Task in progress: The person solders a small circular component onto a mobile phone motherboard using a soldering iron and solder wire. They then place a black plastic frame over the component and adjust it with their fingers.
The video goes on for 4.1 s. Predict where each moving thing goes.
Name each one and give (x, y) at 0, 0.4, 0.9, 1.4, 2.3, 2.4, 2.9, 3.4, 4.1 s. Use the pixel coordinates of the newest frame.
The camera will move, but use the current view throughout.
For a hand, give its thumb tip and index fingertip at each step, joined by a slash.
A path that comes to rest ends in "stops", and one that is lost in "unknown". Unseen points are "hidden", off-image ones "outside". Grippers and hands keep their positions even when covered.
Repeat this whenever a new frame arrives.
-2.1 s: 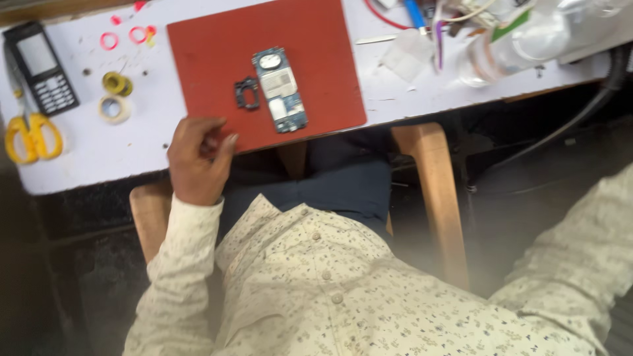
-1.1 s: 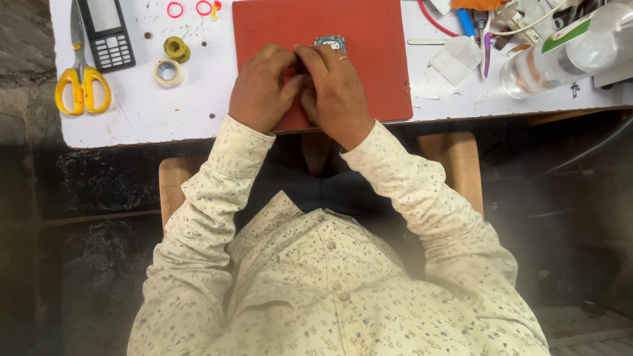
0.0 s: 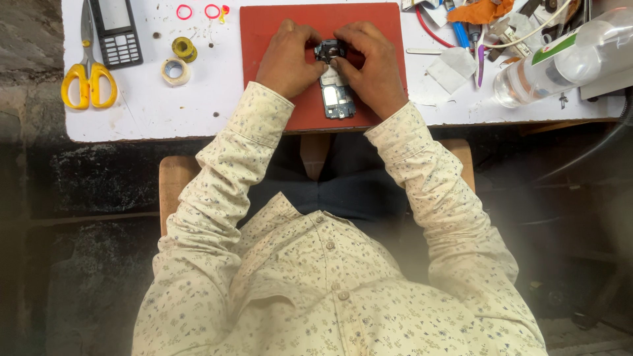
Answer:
small black plastic frame: (330, 49) (329, 49) (330, 51) (300, 59) stops
left hand: (331, 61)/(324, 34) (335, 56)/(332, 26) (329, 36)/(332, 25) (287, 45)/(313, 37) (278, 57)/(295, 46) (275, 56)/(294, 44) (274, 52)/(293, 40) (277, 53)/(296, 33) (280, 51)/(297, 41)
right hand: (323, 52)/(324, 18) (321, 55)/(319, 9) (331, 52)/outside (326, 53)/(323, 15) (339, 257)/(320, 249) (343, 331)/(320, 335) (437, 338)/outside (332, 62)/(323, 32) (322, 117)/(333, 39)

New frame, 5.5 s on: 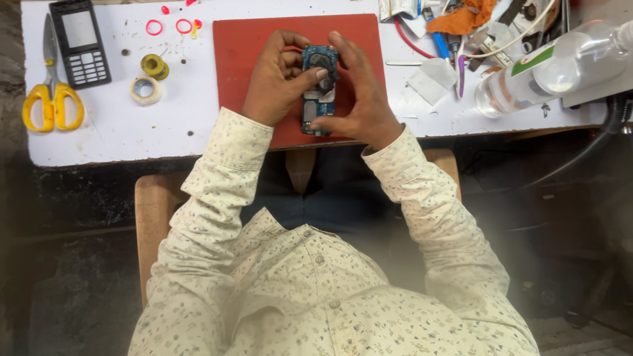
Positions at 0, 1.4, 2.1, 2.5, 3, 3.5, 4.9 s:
small black plastic frame: (300, 65) (323, 55) (324, 52) (326, 51) (319, 53) (323, 53) (315, 56)
left hand: (328, 69)/(311, 39) (316, 48)/(317, 32) (318, 53)/(315, 33) (321, 54)/(321, 32) (316, 44)/(310, 25) (318, 58)/(311, 27) (323, 56)/(316, 35)
right hand: (310, 128)/(337, 38) (332, 70)/(353, 26) (339, 61)/(345, 39) (343, 57)/(344, 40) (340, 56)/(337, 39) (335, 66)/(344, 40) (326, 73)/(332, 49)

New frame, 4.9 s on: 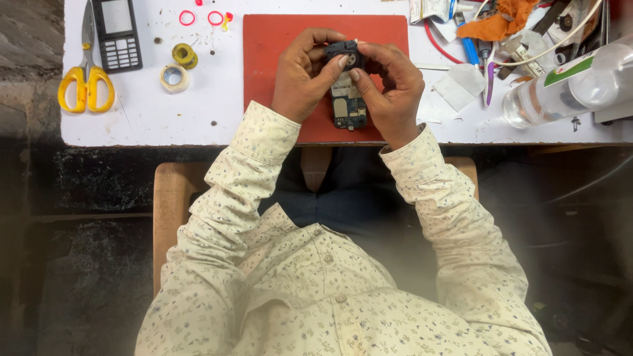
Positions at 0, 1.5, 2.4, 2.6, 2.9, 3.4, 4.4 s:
small black plastic frame: (342, 53) (351, 59) (350, 59) (349, 59) (352, 57) stops
right hand: (351, 72)/(360, 47) (358, 73)/(368, 59) (359, 68)/(366, 60) (361, 69)/(366, 60) (362, 64)/(369, 52) (372, 57)/(372, 38) (353, 81)/(381, 35)

